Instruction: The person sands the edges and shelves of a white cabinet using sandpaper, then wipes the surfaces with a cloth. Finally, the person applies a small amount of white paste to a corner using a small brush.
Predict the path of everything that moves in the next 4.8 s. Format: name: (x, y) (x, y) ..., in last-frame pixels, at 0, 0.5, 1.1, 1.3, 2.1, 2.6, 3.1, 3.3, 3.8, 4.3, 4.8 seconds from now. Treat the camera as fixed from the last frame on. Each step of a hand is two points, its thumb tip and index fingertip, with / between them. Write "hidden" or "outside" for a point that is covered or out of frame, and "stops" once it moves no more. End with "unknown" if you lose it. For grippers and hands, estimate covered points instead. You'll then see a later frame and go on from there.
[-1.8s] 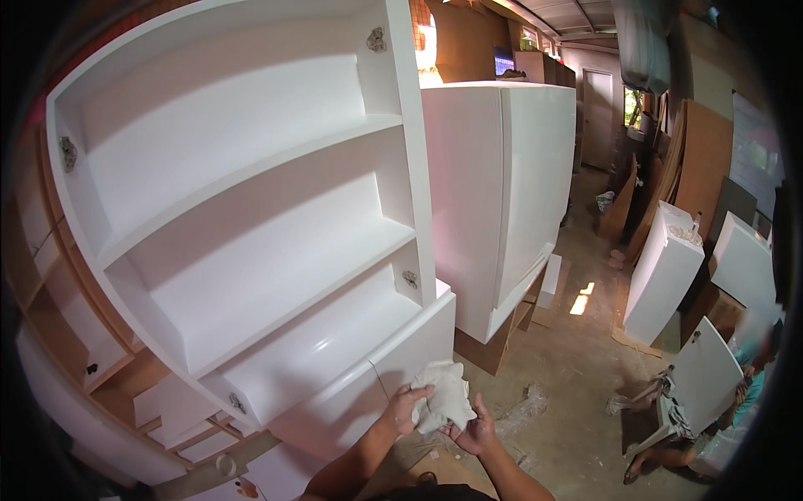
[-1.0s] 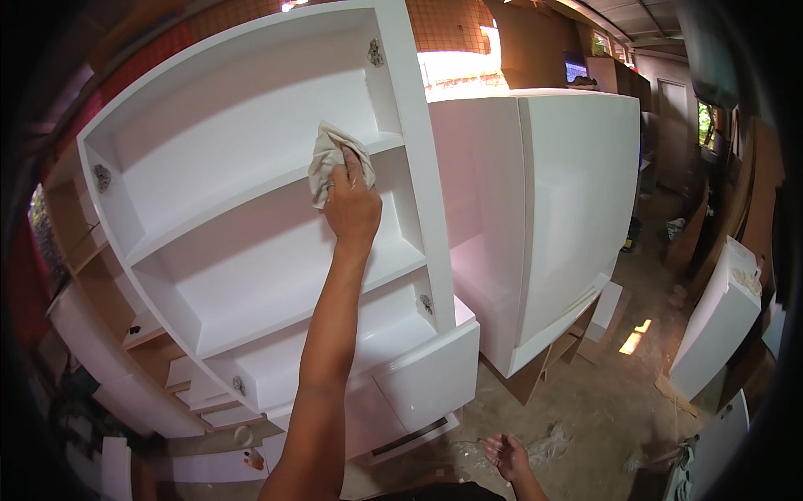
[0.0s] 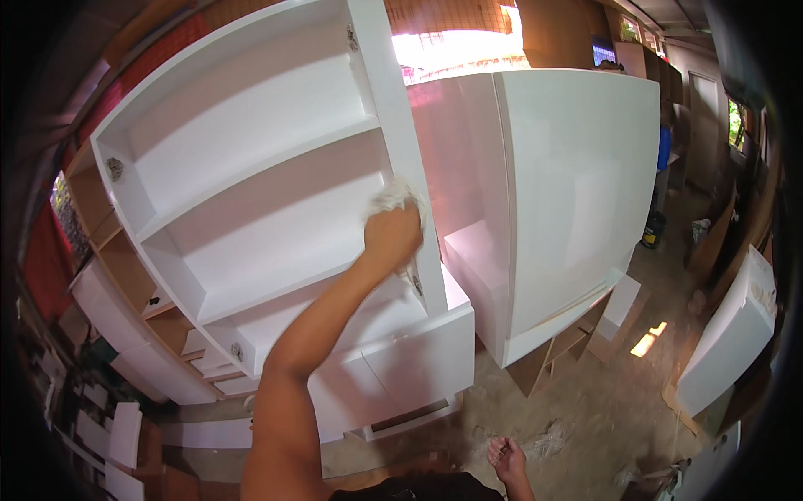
off-white wiping cloth: (395, 205) (451, 405) (425, 216) (427, 191) (403, 139) (403, 108) (391, 73) (406, 119) (429, 171) (403, 180) (314, 279)
left hand: (410, 225)/(405, 201) (431, 382)/(430, 373) (271, 286)/(262, 278) (269, 285)/(266, 291) (270, 283)/(268, 293) (273, 284)/(269, 293) (270, 288)/(267, 291) (271, 289)/(269, 291) (273, 292)/(266, 294) (272, 291)/(266, 293) (288, 262)/(312, 247)
right hand: (512, 439)/(500, 439) (480, 388)/(455, 384) (421, 232)/(423, 203) (424, 219)/(421, 182) (402, 159)/(396, 126) (394, 130)/(392, 95) (392, 101)/(374, 66) (419, 144)/(392, 110) (432, 188)/(431, 159) (411, 157)/(419, 147) (334, 237)/(336, 234)

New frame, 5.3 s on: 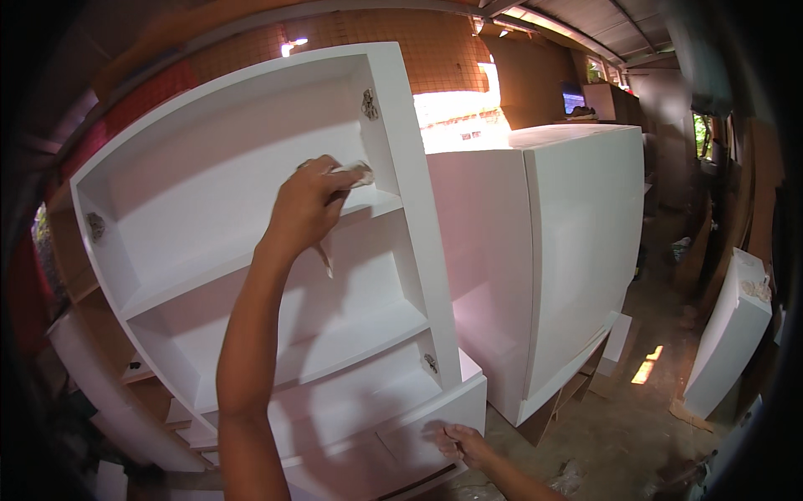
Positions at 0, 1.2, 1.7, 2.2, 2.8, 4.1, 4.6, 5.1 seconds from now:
off-white wiping cloth: (341, 195) hidden hidden (339, 231) (353, 241) (342, 226) (335, 225) (342, 216)
right hand: (447, 429)/(439, 432) (475, 468)/(469, 471) (477, 480)/(471, 483) (478, 483)/(474, 487) (486, 488)/(482, 492) (481, 489)/(477, 493) (489, 488)/(482, 493) (487, 485)/(480, 490)

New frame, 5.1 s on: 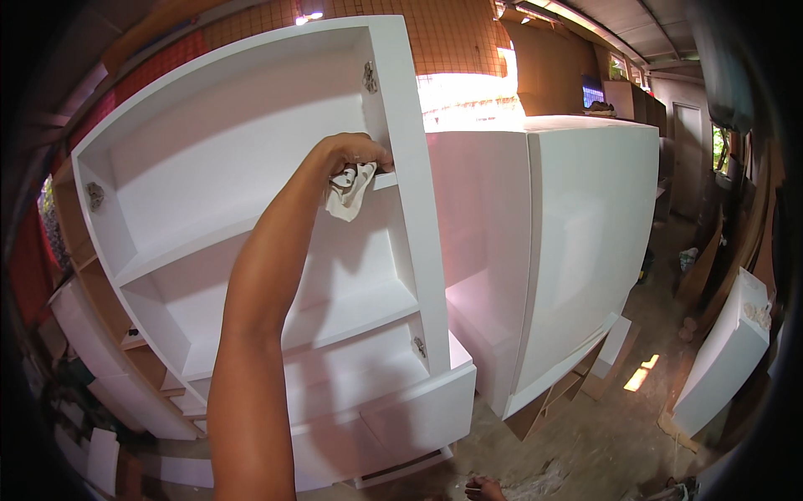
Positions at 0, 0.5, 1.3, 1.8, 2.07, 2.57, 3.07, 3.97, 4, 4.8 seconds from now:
off-white wiping cloth: (350, 189) (347, 189) (338, 208) (316, 232) (339, 229) (379, 279) (398, 335) (430, 419) (433, 416) (404, 237)
left hand: (389, 169)/(376, 172) (364, 168)/(374, 161) (368, 172)/(388, 162) (353, 186)/(349, 182) (368, 182)/(373, 178) (402, 209)/(404, 201) (395, 207)/(401, 189) (409, 407)/(435, 395) (410, 410)/(437, 398) (436, 206)/(401, 189)
right hand: (476, 476)/(468, 480) (470, 482)/(467, 482) (471, 479)/(465, 482) (470, 480)/(463, 483) (470, 477)/(463, 482) (473, 481)/(468, 483) (480, 482)/(475, 486) (449, 399)/(454, 391) (446, 395)/(451, 390) outside

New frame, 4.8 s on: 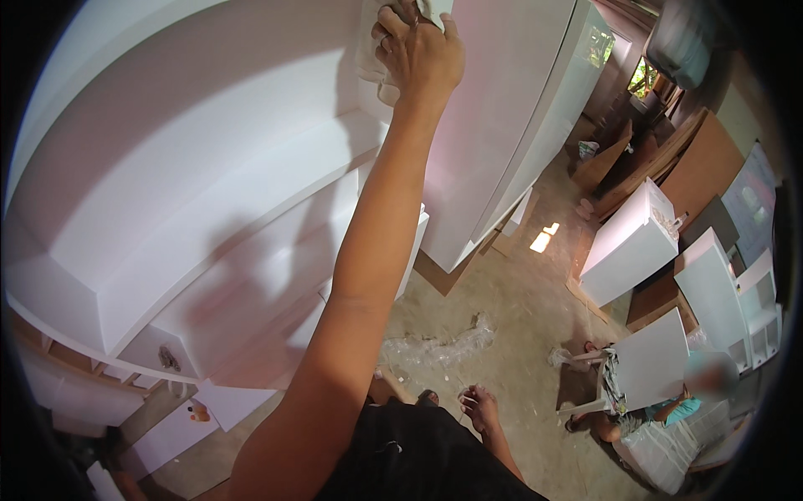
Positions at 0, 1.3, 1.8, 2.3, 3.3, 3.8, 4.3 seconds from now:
off-white wiping cloth: (386, 53) (411, 54) (403, 57) (405, 51) (408, 45) (370, 95) (392, 70)
left hand: (444, 20)/outside outside outside (460, 3)/outside (422, 48)/(417, 7) (386, 81)/(359, 70) (438, 60)/(398, 30)
right hand: (478, 385)/(471, 389) (494, 377)/(486, 380) (495, 386)/(487, 388) (491, 382)/(483, 385) (486, 382)/(480, 385) (484, 372)/(478, 375) (477, 374)/(470, 379)

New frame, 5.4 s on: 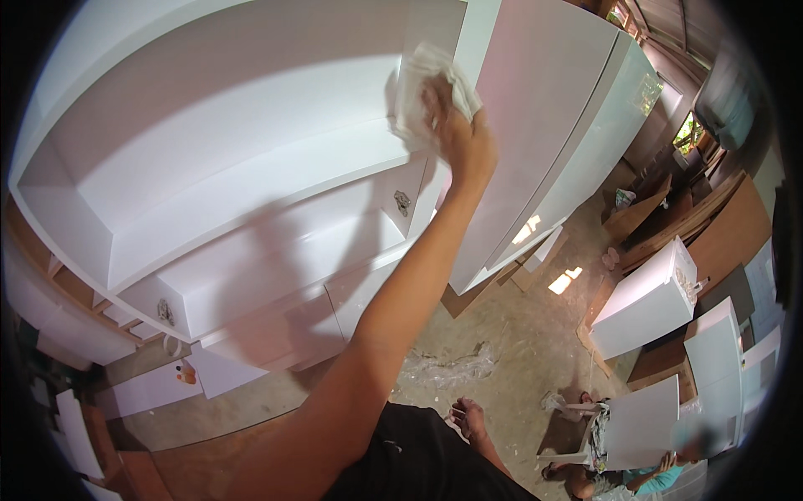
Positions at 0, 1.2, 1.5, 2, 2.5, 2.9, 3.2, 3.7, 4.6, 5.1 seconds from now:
off-white wiping cloth: (427, 98) (452, 53) (441, 147) (406, 85) (433, 44) (482, 224) (427, 373) (392, 363) (361, 363) (358, 363)
left hand: (474, 105)/(437, 74) (515, 41)/(474, 8) (474, 156)/(440, 122) (424, 88)/(407, 66) (480, 34)/(450, 6) (455, 218)/(462, 205) (434, 351)/(443, 361) (398, 364)/(404, 361) (364, 361)/(371, 364) (355, 360)/(364, 357)
right hand: (463, 399)/(458, 402) (461, 408)/(456, 411) (459, 410)/(454, 412) (462, 415)/(456, 417) (455, 427)/(449, 429) (451, 414)/(445, 416) (450, 393)/(444, 395) (478, 137)/(488, 134) (478, 30)/(492, 39) (479, 24)/(493, 38)

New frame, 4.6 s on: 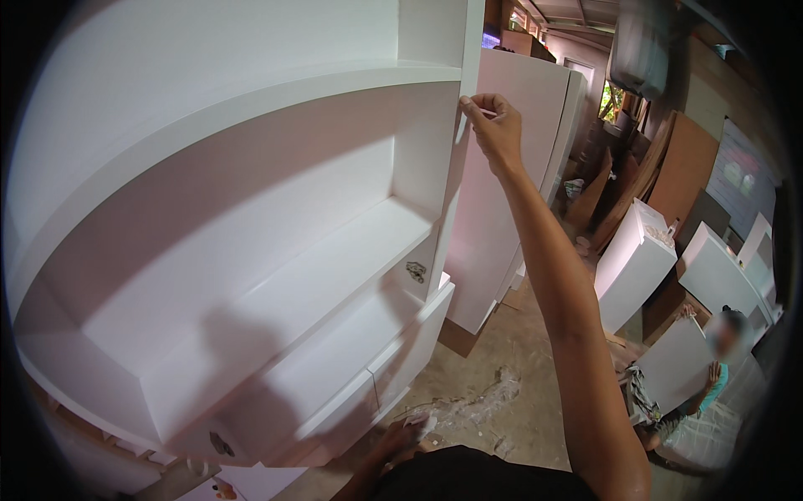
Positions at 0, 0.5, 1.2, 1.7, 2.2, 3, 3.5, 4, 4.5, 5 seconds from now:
off-white wiping cloth: (420, 425) (416, 426) (414, 409) (456, 410) outside hidden hidden outside outside outside
left hand: (423, 422)/(428, 423) (414, 424)/(418, 419) (400, 400)/(414, 393) (432, 396)/(433, 404) outside outside unknown
right hand: (463, 99)/(471, 104) (464, 94)/(473, 103) (461, 320)/(462, 322) (478, 406)/(467, 418) (528, 458)/(535, 457) unknown

